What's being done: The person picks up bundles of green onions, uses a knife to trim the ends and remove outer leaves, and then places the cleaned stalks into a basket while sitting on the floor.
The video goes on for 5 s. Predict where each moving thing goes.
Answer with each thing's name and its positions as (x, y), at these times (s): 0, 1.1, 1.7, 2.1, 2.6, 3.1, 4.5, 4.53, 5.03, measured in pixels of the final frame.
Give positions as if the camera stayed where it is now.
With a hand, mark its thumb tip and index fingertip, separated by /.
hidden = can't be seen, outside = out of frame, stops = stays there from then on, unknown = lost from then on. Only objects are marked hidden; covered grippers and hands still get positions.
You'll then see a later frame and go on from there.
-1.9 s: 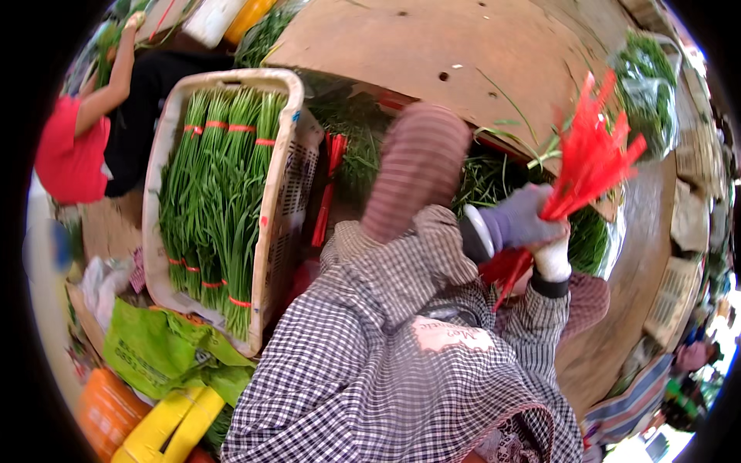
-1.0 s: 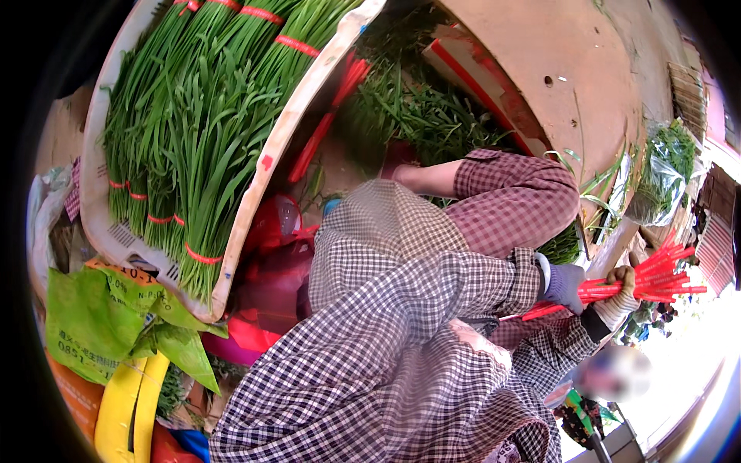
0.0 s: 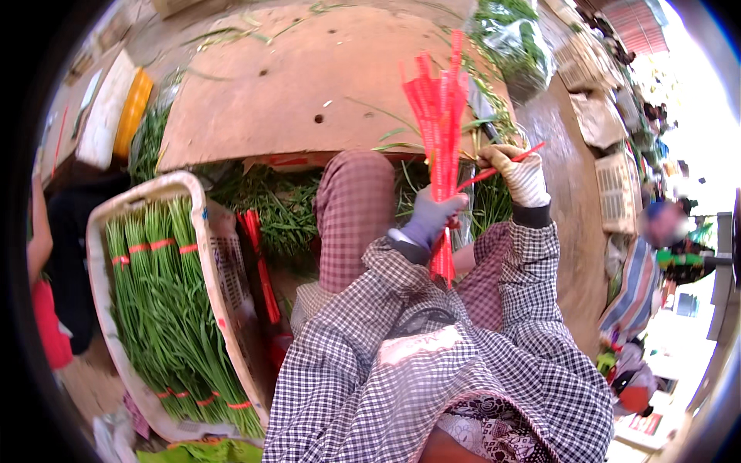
large bundle of red ties: (443, 162) (440, 173) (430, 177) (428, 177) (414, 172) (418, 170) (456, 265) (460, 254) (395, 155)
left hand: (464, 197)/(458, 201) (441, 209)/(432, 204) (426, 213)/(414, 205) (420, 213)/(409, 203) (417, 210)/(409, 203) (415, 214)/(411, 211) (414, 262)/(420, 247) (419, 258)/(423, 242) (378, 187)/(371, 184)
right hand: (491, 151)/(485, 151) (469, 153)/(469, 144) (492, 166)/(494, 157) (504, 150)/(506, 152) (512, 192)/(513, 183) (478, 143)/(471, 148) (476, 198)/(482, 199) (474, 197)/(478, 199) (412, 221)/(417, 219)

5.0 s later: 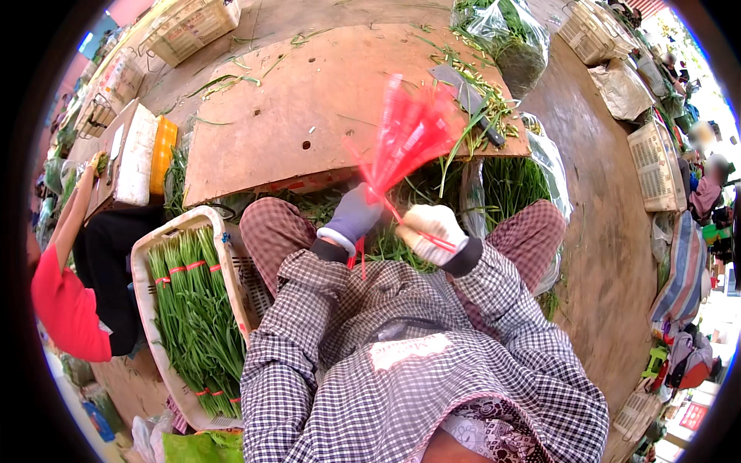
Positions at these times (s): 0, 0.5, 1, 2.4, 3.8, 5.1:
large bundle of red ties: (388, 168) (428, 241) (356, 170) (390, 174) (364, 164) (276, 256)
left hand: (382, 200)/(377, 198) (400, 239)/(403, 225) (379, 205)/(387, 184) (378, 180)/(429, 204) (374, 191)/(373, 179) (323, 250)/(323, 239)
right hand: (404, 230)/(410, 228) (428, 215)/(437, 217) (400, 204)/(397, 210) (380, 204)/(371, 194) (380, 230)/(379, 199) (349, 254)/(339, 250)

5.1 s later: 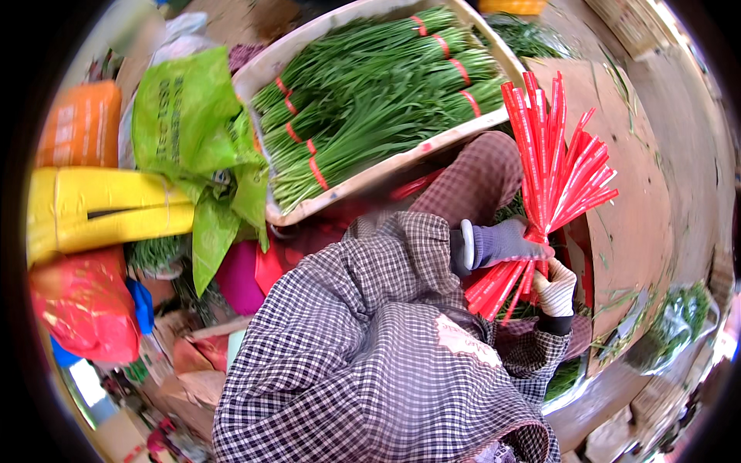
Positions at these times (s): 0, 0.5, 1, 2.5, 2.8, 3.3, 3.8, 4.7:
large bundle of red ties: (541, 208) (501, 147) (345, 161) (210, 313) (253, 280) (251, 257) hidden hidden
slim bundle of red ties: (417, 185) (417, 185) (417, 185) (417, 185) (417, 185) (417, 185) (446, 162) (474, 181)
left hand: (549, 255)/(546, 243) (513, 194)/(505, 171) (374, 180)/(392, 167) (218, 296)/(221, 305) (234, 265)/(245, 270) (292, 280)/(282, 277) (416, 198)/(416, 179) (436, 216)/(441, 217)
right hand: (532, 268)/(532, 255) (502, 208)/(491, 210) (394, 201)/(405, 210) (429, 210)/(428, 206) (435, 218)/(431, 210) (514, 251)/(501, 260) (524, 320)/(518, 320) (544, 246)/(545, 245)

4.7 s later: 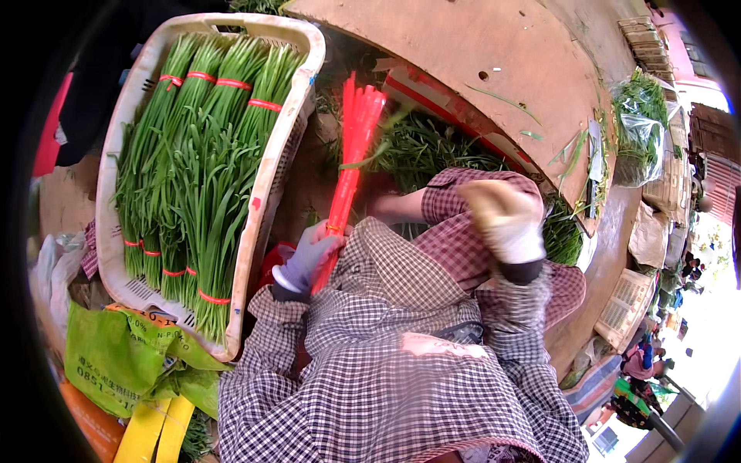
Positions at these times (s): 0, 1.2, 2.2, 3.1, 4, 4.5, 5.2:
slim bundle of red ties: (347, 179) (376, 200) (413, 183) (402, 146) (307, 144) (325, 132) (359, 113)
red tie strip: hidden hidden hidden hidden (551, 264) (545, 283) (512, 280)
red tie strip: hidden hidden hidden hidden (556, 266) (551, 284) (524, 272)
left hand: (344, 238)/(351, 231) (358, 240)/(358, 260) (396, 240)/(391, 245) (382, 215)/(383, 214) (313, 174)/(308, 172) (481, 80)/(482, 53) (555, 259)/(557, 241)
right hand: (474, 197)/(472, 191) (466, 210)/(468, 205) (479, 176)/(473, 160) (513, 121)/(499, 114) (611, 214)/(612, 203) (594, 244)/(596, 234) (585, 241)/(589, 234)

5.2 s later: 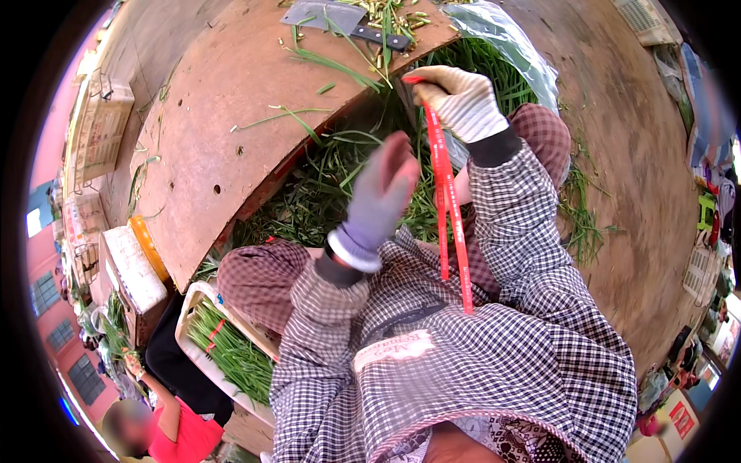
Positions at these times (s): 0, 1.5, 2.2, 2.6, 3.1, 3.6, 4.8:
red tie strip: (452, 197) (189, 182) stops
red tie strip: (440, 185) (188, 176) (188, 176) (188, 176) (188, 176) (188, 176) (174, 190)
single green onion stalk: hidden hidden (402, 124) (390, 160) (387, 158) (400, 158) (317, 158)
left hand: (411, 164)/(401, 137) (172, 209)/(169, 204) (412, 158)/(399, 158) (373, 153)/(381, 157) (357, 170)/(363, 166) (408, 170)/(409, 159) (192, 194)/(184, 189)
right hand: (419, 85)/(410, 75) (340, 229)/(340, 222) (388, 264)/(391, 259) (418, 204)/(422, 194) (425, 189)/(425, 199) (464, 151)/(455, 157) (329, 185)/(332, 175)

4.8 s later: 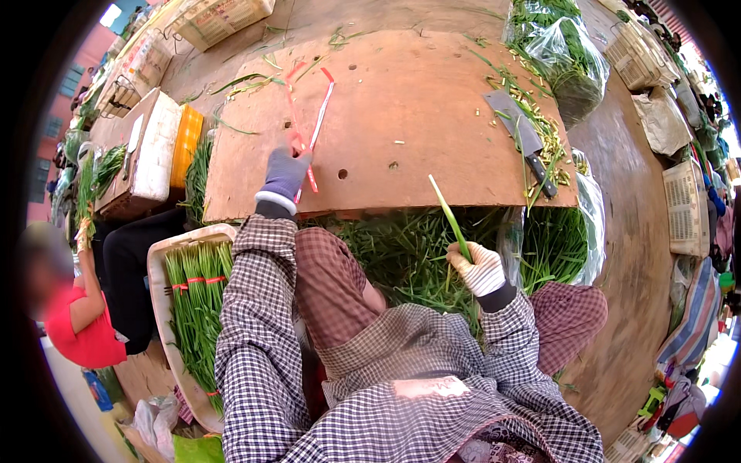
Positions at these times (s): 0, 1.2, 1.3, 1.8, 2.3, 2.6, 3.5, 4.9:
red tie strip: (316, 131) (328, 109) (323, 110) (326, 121) stops
red tie strip: (296, 130) (402, 131) stops
single green onion stalk: (455, 226) (405, 138) (434, 120) stops
bunch of green onions: (552, 251) (552, 251) (552, 251) (552, 251) (552, 251) (539, 257) (559, 242) (549, 260)
clear plastic bag of green onions: (556, 243) (556, 243) (556, 243) (561, 253) (547, 251) (530, 252) (552, 254) (564, 250)
left hand: (311, 150)/(303, 137) (311, 157)/(311, 147) (313, 158)/(312, 147) (462, 186)/(463, 159) (522, 315)/(533, 301) (499, 313)/(495, 306) (526, 328)/(513, 315) (540, 286)/(534, 290)
right hand: (453, 253)/(454, 245) (437, 142)/(439, 127) (445, 140)/(447, 123) (585, 293)/(587, 291) (543, 299)/(551, 296) (511, 301)/(522, 297) (556, 275)/(561, 279) (518, 291)/(517, 288)

